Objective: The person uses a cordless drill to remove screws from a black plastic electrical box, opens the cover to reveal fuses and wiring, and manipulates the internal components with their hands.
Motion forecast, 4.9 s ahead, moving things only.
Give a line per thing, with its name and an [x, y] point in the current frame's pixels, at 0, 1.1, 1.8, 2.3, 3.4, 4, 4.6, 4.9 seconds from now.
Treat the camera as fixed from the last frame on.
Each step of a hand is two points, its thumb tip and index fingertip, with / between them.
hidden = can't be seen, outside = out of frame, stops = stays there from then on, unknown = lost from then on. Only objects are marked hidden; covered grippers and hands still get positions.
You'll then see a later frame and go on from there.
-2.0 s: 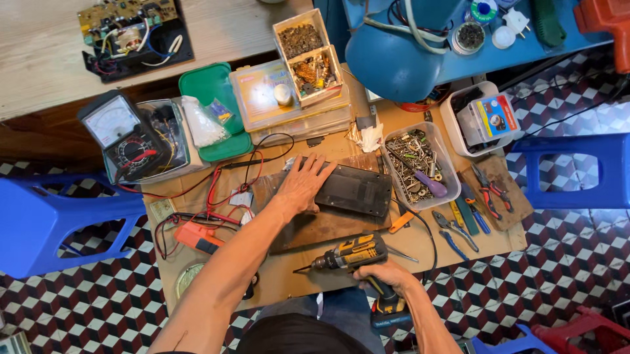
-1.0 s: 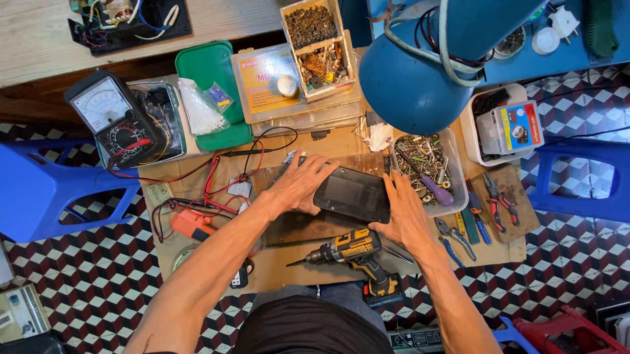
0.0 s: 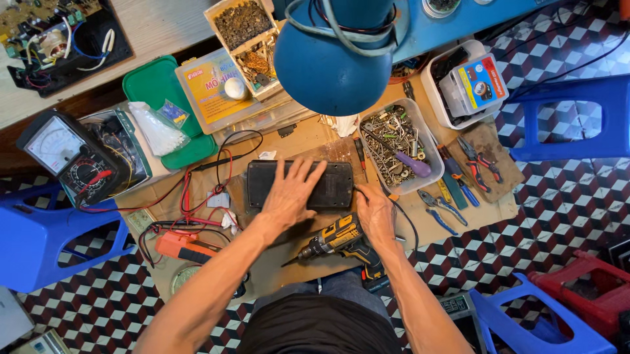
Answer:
black plastic box cover: [299, 185] [301, 188] [299, 188] [301, 186] [293, 187] [279, 195] [269, 197] [264, 196]
black electrical box with colored fuses and cord: [299, 191] [300, 194] [299, 193] [302, 190] [294, 194] [282, 202] [273, 196] [266, 197]
left hand: [312, 217]/[321, 160] [328, 217]/[344, 160] [331, 215]/[327, 153] [327, 214]/[323, 151] [279, 217]/[275, 161] [230, 207]/[233, 196] [237, 203]/[237, 197] [234, 203]/[234, 197]
right hand: [359, 193]/[359, 185] [359, 189]/[357, 184] [349, 186]/[346, 186] [347, 187]/[343, 185] [335, 192]/[345, 162] [267, 224]/[242, 177] [266, 228]/[241, 178] [269, 226]/[250, 170]

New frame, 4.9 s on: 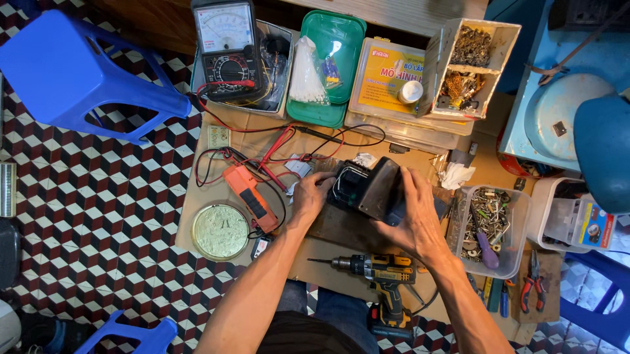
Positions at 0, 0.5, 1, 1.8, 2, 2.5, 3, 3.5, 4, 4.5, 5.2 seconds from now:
black plastic box cover: [399, 198] [472, 215] [510, 234] [517, 239] [518, 235] [505, 227] [494, 230] [500, 227] [501, 223] [509, 238] [526, 247]
black electrical box with colored fuses and cord: [366, 193] [376, 201] [363, 204] [353, 205] [353, 204] [355, 198] [354, 199] [361, 202] [364, 201] [362, 198] [368, 197]
left hand: [334, 180]/[332, 174] [333, 178]/[330, 173] [330, 176]/[327, 173] [329, 178]/[326, 174] [328, 178]/[326, 175] [327, 179]/[323, 175] [325, 180]/[321, 177] [329, 182]/[325, 179] [377, 230]/[402, 180] [375, 227]/[396, 178] [441, 221]/[439, 219]
right hand: [378, 225]/[407, 169] [430, 237]/[507, 198] [510, 252]/[536, 229] [552, 255]/[541, 229] [549, 255]/[541, 231] [494, 245]/[495, 238] [485, 244]/[478, 248] [456, 239]/[452, 242] [457, 235]/[452, 244] [462, 239]/[456, 241] [476, 251]/[474, 243]

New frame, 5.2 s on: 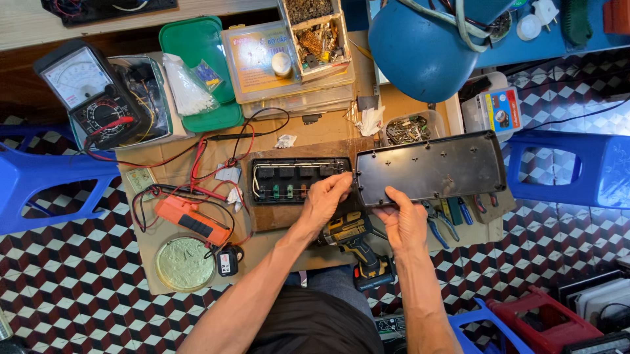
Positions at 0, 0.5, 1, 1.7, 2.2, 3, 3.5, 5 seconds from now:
black plastic box cover: [430, 169] [367, 173] [335, 203] [363, 225] [389, 234] [455, 216] [432, 221] [377, 246]
left hand: [349, 177]/[355, 176] [313, 190]/[319, 183] [288, 220]/[290, 215] [319, 272]/[336, 255] [325, 286]/[336, 252] [348, 213]/[353, 207] [359, 199]/[359, 200] [268, 237]/[273, 222]
right hand: [391, 191]/[391, 185] [360, 195]/[359, 189] [375, 197]/[364, 190] [375, 198]/[348, 185] [397, 210]/[372, 199] [457, 204]/[441, 197] [453, 220]/[446, 215] [406, 244]/[399, 232]

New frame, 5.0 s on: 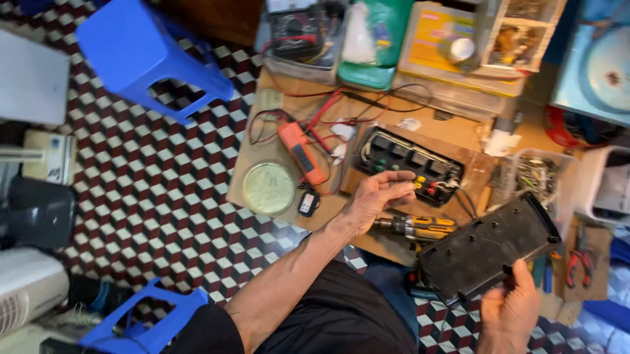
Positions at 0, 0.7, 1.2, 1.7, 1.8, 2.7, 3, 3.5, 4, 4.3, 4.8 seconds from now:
black plastic box cover: [488, 250] [438, 249] [441, 264] [441, 247] [444, 242] [488, 227] [542, 215] [555, 210] stops
black electrical box with colored fuses and cord: [409, 165] [409, 165] [409, 165] [409, 165] [409, 165] [409, 165] [409, 165] [409, 165] [412, 179] [416, 174] [416, 175]
left hand: [403, 187]/[408, 178] [282, 207]/[284, 200] [382, 269]/[391, 254] [382, 244]/[393, 232] [384, 239]/[395, 228] [447, 231]/[445, 218] [407, 223]/[404, 212] [361, 164]/[353, 156] [373, 156]/[367, 161] [378, 146]/[376, 156] [374, 149]/[373, 157]
right hand: [518, 262]/[513, 249] [467, 264]/[464, 256] [473, 286]/[468, 285] [476, 272]/[468, 267] [470, 266]/[463, 258] [492, 258]/[488, 243] [559, 242]/[564, 233] [514, 234]/[518, 227] [472, 209]/[476, 204] [479, 208]/[481, 203] [485, 204]/[486, 201]

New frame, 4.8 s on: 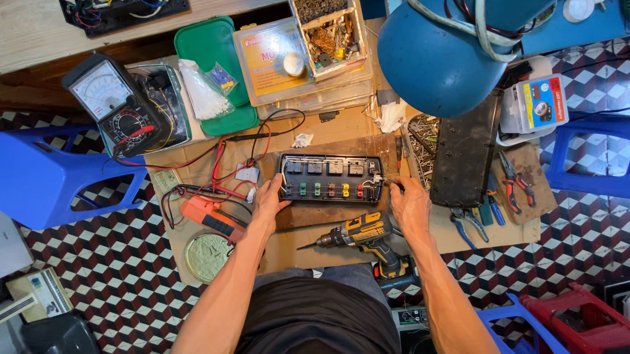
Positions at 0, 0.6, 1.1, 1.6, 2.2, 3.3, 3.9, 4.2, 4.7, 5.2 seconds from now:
left hand: [277, 176]/[285, 180] [282, 180]/[277, 174] [321, 175]/[321, 162] [350, 175]/[353, 163] [366, 168]/[366, 162] [370, 167]/[369, 163] [317, 179]/[317, 160] [318, 186]/[318, 172] [342, 185]/[346, 160] [343, 184]/[348, 157]
right hand: [394, 184]/[396, 179] [394, 184]/[397, 180] [392, 184]/[396, 180] [393, 184]/[397, 178] [395, 182]/[397, 176] [394, 181]/[398, 175] [388, 181]/[387, 179] [384, 175]/[392, 164] [376, 175]/[379, 170] [383, 173]/[383, 170]

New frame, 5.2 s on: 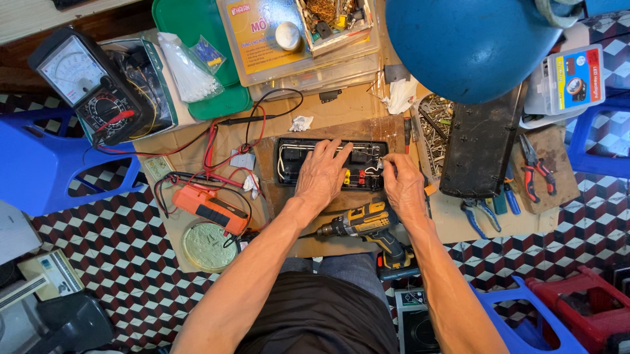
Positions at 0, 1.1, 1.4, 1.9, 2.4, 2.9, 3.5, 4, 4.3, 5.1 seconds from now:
left hand: [342, 173]/[348, 143] [354, 166]/[351, 143] [353, 165]/[350, 144] [341, 166]/[342, 139] [281, 185]/[272, 168] [275, 175]/[264, 168] [274, 172]/[271, 175] [268, 166]/[270, 164] [267, 157]/[269, 152] [268, 145]/[269, 146]
right hand: [387, 162]/[387, 158] [385, 161]/[384, 160] [386, 159]/[383, 158] [399, 162]/[398, 156] [384, 179]/[384, 175] [380, 185]/[385, 175] [388, 176]/[389, 175] [392, 180]/[391, 172] [396, 177]/[393, 163] [391, 171]/[393, 159]

